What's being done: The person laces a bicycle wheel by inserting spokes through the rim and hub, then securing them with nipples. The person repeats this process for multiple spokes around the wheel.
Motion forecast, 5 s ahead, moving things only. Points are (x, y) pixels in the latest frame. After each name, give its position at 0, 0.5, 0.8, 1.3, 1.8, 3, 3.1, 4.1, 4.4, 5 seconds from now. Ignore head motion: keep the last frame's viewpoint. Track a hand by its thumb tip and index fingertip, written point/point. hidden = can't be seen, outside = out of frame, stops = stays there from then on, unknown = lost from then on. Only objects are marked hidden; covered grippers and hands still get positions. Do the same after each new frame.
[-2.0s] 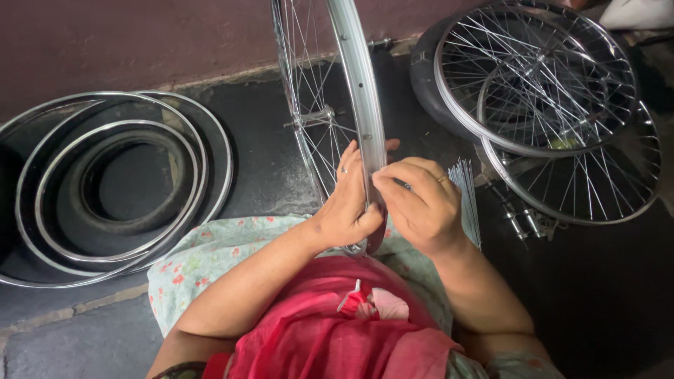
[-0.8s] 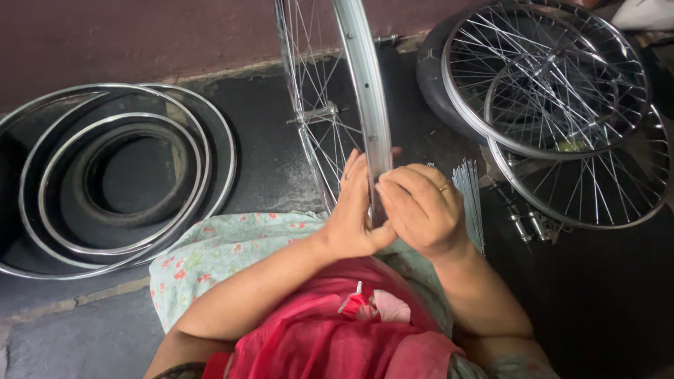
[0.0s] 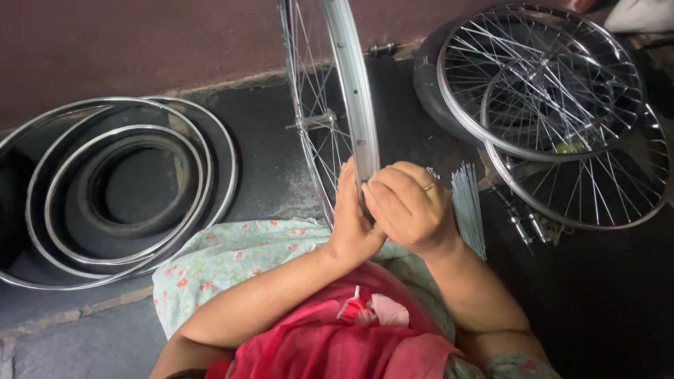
partly laced bicycle wheel: (327, 119) (327, 116) (329, 116) (325, 121) (286, 105) (255, 109) (254, 108) (256, 111) (265, 113) (285, 111)
thin metal spoke: hidden hidden hidden hidden hidden (392, 159) (377, 160) (329, 133) (333, 135) (310, 113)
left hand: (387, 204)/(367, 161) (387, 209)/(368, 163) (387, 212)/(366, 166) (341, 210)/(314, 149) (233, 204)/(215, 167) (139, 155)/(102, 112) (141, 154)/(105, 113) (136, 166)/(108, 124) (146, 168)/(122, 127) (210, 169)/(182, 118)
right hand: (368, 186)/(371, 182) (373, 196)/(371, 184) (370, 195)/(370, 185) (364, 208)/(370, 201) (464, 239)/(485, 232) (444, 215)/(435, 200) (425, 199)/(414, 184) (374, 167)/(365, 152) (371, 159)/(367, 147) (366, 129)/(356, 121)

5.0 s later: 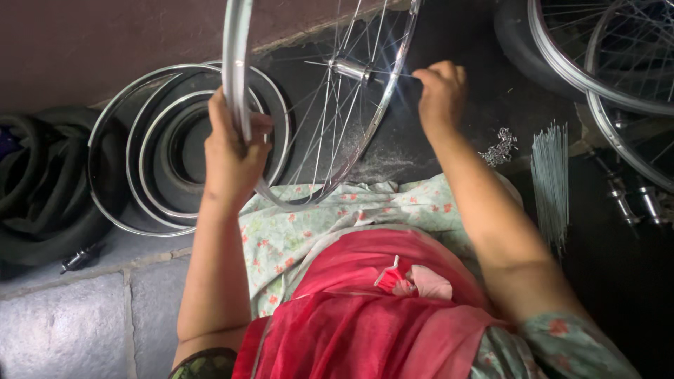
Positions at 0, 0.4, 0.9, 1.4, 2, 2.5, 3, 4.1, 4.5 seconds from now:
partly laced bicycle wheel: (332, 69) (341, 70) (346, 75) (331, 85) (331, 85) (318, 87) (321, 88) (336, 87) (328, 87)
thin metal spoke: (360, 69) (323, 60) (317, 74) (292, 97) (289, 94) (275, 88) (279, 93) hidden hidden
left hand: (258, 136)/(228, 85) (275, 149)/(262, 102) (267, 129)/(278, 105) (267, 79)/(271, 77) (251, 85)/(256, 81) (238, 72)/(226, 70) (269, 81)/(214, 74) (261, 173)/(274, 158) (291, 191)/(281, 156)
right hand: (427, 84)/(416, 75) (376, 92)/(381, 66) (364, 75)/(389, 53) (353, 91)/(382, 58) (355, 91)/(369, 66) (346, 96)/(356, 74) (344, 98)/(356, 76) (356, 99)/(370, 77) (337, 116)/(341, 96)

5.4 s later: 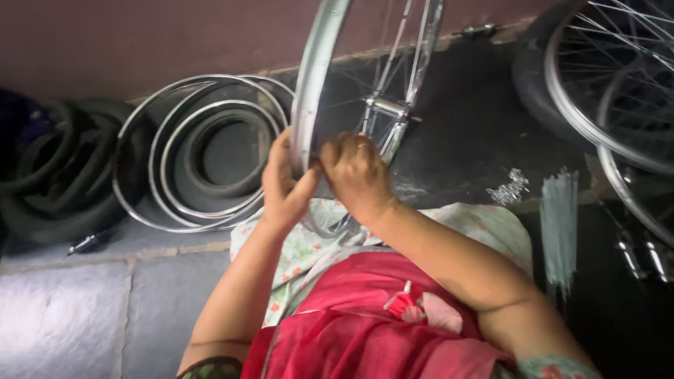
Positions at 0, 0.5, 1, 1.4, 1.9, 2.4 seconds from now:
partly laced bicycle wheel: (371, 107) (369, 105) (363, 104) (365, 103) (326, 91) (331, 86)
left hand: (314, 169)/(296, 130) (326, 166)/(318, 140) (333, 166)/(325, 134) (337, 168)/(333, 140) (255, 132)/(258, 117) (240, 68)/(241, 65)
right hand: (326, 156)/(335, 151) (334, 157)/(337, 147) (332, 153)/(331, 138) (334, 152)/(334, 124) (449, 178)/(451, 168) (518, 184)/(525, 183)

